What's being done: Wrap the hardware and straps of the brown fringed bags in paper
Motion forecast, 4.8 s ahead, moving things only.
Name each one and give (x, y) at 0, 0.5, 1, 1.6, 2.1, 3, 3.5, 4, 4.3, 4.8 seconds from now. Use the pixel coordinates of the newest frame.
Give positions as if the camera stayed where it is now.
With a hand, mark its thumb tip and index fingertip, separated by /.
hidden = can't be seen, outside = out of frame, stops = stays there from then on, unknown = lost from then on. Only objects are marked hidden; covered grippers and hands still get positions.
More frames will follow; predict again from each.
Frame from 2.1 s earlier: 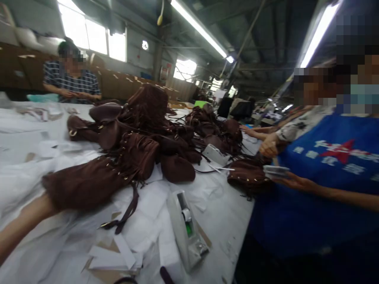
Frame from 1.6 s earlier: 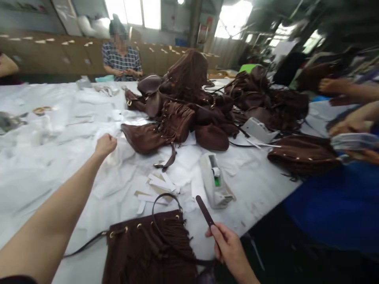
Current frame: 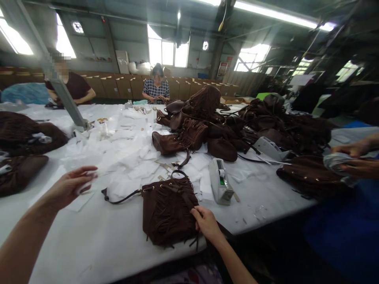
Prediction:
brown fringed bag: (169, 211) (170, 211) (173, 211) (171, 216) (179, 213) (163, 214) (169, 207) (164, 214) (166, 223) (161, 258)
long white paper sleeve: hidden hidden hidden (135, 178) (163, 184) (155, 158) (102, 211) (90, 229) (84, 248) outside
left hand: (94, 178)/(97, 168) (151, 199)/(150, 202) (151, 197)/(150, 198) (136, 200)/(135, 196) (169, 207)/(166, 200) (116, 84)/(122, 86) unknown
right hand: (193, 208)/(194, 214) (189, 197)/(190, 204) (199, 197)/(199, 204) (207, 206)/(206, 212) (184, 223)/(180, 214) (190, 242)/(191, 249) (166, 240)/(173, 253) (149, 263)/(151, 273) outside outside

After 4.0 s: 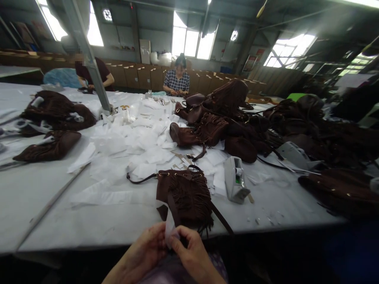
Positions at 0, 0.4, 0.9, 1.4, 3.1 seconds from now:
brown fringed bag: (184, 199) (186, 206) (184, 233) (187, 228) (185, 209)
long white paper sleeve: (121, 197) (117, 211) (88, 252) (88, 253) (114, 225)
left hand: (165, 225)/(172, 228) (174, 251)/(172, 258) (149, 263)/(150, 271) (152, 240)/(152, 245) (173, 220)/(171, 234)
right hand: (170, 236)/(170, 245) (173, 264)/(175, 273) outside/(185, 266) outside (198, 269)/(194, 257)

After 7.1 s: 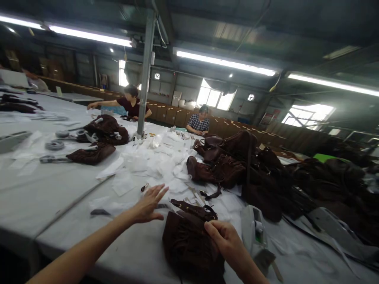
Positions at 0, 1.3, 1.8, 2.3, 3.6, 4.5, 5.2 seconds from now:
brown fringed bag: (192, 245) hidden (174, 204) (190, 214) (187, 236) (187, 242) (185, 253)
long white paper sleeve: (127, 211) hidden hidden (119, 245) (172, 217) (173, 228) (160, 247)

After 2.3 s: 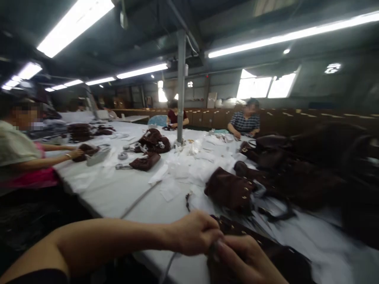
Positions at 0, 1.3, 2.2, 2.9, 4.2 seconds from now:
brown fringed bag: (255, 252) (252, 281) outside outside outside
long white paper sleeve: (172, 264) (226, 244) (230, 263) (214, 280) (172, 242)
left hand: (216, 233)/(207, 242) (246, 231)/(232, 239) (255, 259)/(246, 257) (257, 273)/(263, 258) (133, 192)/(135, 183)

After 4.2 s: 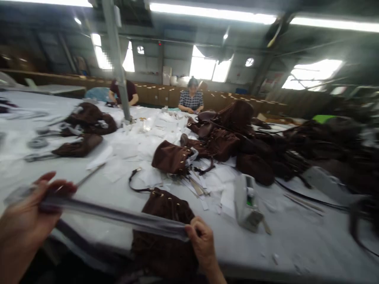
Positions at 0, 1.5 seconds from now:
brown fringed bag: (165, 239) (150, 235)
long white paper sleeve: (101, 213) (87, 162)
left hand: (34, 178)/(39, 167) (38, 117)/(65, 121)
right hand: (188, 225)/(193, 239) (184, 223)/(185, 230)

